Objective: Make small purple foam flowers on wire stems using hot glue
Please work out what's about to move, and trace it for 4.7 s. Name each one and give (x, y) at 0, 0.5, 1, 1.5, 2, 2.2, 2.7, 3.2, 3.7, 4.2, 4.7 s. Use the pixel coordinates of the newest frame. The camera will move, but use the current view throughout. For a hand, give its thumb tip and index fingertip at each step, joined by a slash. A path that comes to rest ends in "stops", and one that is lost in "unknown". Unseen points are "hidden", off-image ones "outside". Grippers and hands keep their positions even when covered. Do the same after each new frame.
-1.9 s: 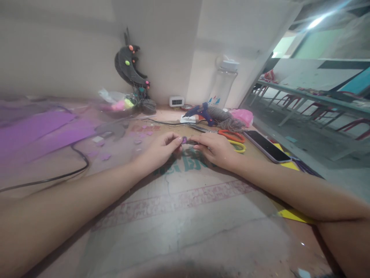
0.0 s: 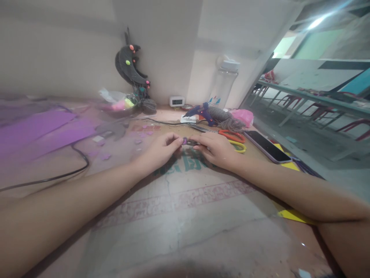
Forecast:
small dark purple foam flower piece: (185, 141) (185, 141) (167, 138) (148, 133) hidden hidden hidden hidden hidden hidden hidden
small metal snips: (193, 142) (194, 142) (200, 133) (197, 135) (196, 135) (196, 136) (196, 136) (197, 135) (195, 133) (153, 135) (153, 135)
light purple foam petal: hidden hidden hidden hidden hidden hidden hidden hidden (175, 142) (176, 146) (186, 141)
left hand: (185, 139)/(182, 149) (184, 139)/(181, 149) (193, 161)/(189, 162) (152, 130)/(145, 137) (134, 133)/(126, 136) (134, 126)/(138, 127) (147, 130)/(152, 133) unknown
right hand: (194, 147)/(189, 141) (195, 144)/(189, 138) (198, 136)/(194, 130) (196, 138)/(191, 134) (195, 139)/(191, 135) (195, 139)/(191, 135) (195, 140)/(189, 134) (195, 140)/(190, 136) (196, 137)/(188, 128) (177, 137)/(178, 143) (185, 139)/(188, 143)

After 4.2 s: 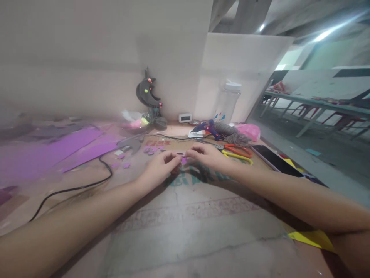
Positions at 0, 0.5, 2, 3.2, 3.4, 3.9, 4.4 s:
light purple foam petal: (184, 161) (192, 156) (188, 156) (184, 152) stops
blue hot glue gun: (206, 127) (206, 127) (206, 127) (221, 133) (217, 147) (212, 156) (211, 157)
left hand: (184, 157)/(179, 165) (193, 154)/(191, 164) (189, 157)/(184, 163) (185, 151)/(181, 159) stops
right hand: (185, 152)/(186, 157) (192, 154)/(195, 157) (199, 145)/(199, 147) (212, 141)/(213, 141) (209, 156)/(213, 157) (206, 163)/(212, 162) (205, 162)/(209, 161)

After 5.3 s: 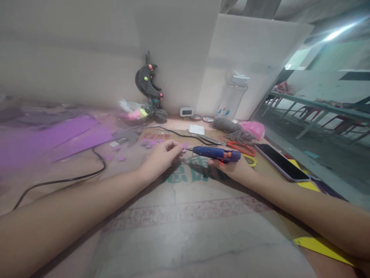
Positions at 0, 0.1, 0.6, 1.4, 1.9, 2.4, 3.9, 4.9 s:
blue hot glue gun: (214, 153) (214, 153) (214, 153) (214, 152) (214, 151) (215, 150) (208, 121) (207, 123)
right hand: (207, 160)/(211, 160) (207, 160)/(211, 159) (207, 160)/(211, 159) (208, 158)/(212, 158) (208, 158)/(212, 157) (208, 156)/(214, 157) (210, 124)/(214, 119) (201, 157)/(197, 159)

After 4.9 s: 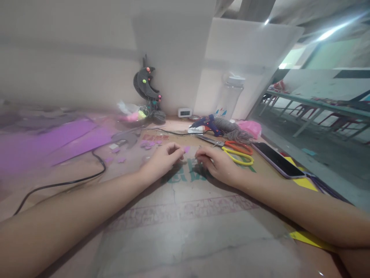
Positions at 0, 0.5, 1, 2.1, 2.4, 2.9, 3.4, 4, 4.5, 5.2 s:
light purple foam petal: (187, 149) (188, 151) (190, 158) (191, 158) (191, 157) (192, 158) (192, 159) (192, 159) (192, 158) (189, 152)
left hand: (186, 150)/(182, 156) (187, 151)/(182, 158) (189, 157)/(187, 164) (190, 157)/(187, 164) (189, 157)/(187, 164) (189, 158)/(187, 165) (190, 159)/(188, 166) (189, 158)/(188, 166) (190, 158)/(188, 166) (188, 153)/(184, 160)
right hand: (200, 157)/(195, 159) (199, 155)/(192, 152) (200, 156)/(196, 158) (198, 159)/(192, 159) (199, 159)/(194, 161) (198, 159)/(195, 160) (195, 162)/(195, 159) (195, 164)/(193, 156) (196, 162)/(195, 153) (194, 157)/(189, 152)

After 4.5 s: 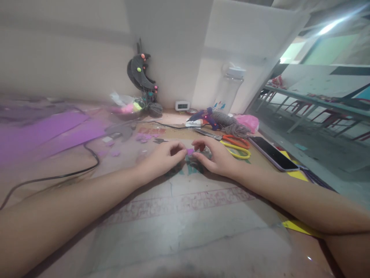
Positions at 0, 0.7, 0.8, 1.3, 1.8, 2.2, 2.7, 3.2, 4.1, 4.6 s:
right hand: (193, 155)/(192, 146) (192, 151)/(186, 145) (191, 151)/(189, 151) (192, 152)/(192, 153) (191, 152)/(189, 153) (192, 151)/(189, 153) (190, 153)/(187, 153) (193, 148)/(193, 153) (194, 149)/(193, 151) (195, 147)/(193, 155)

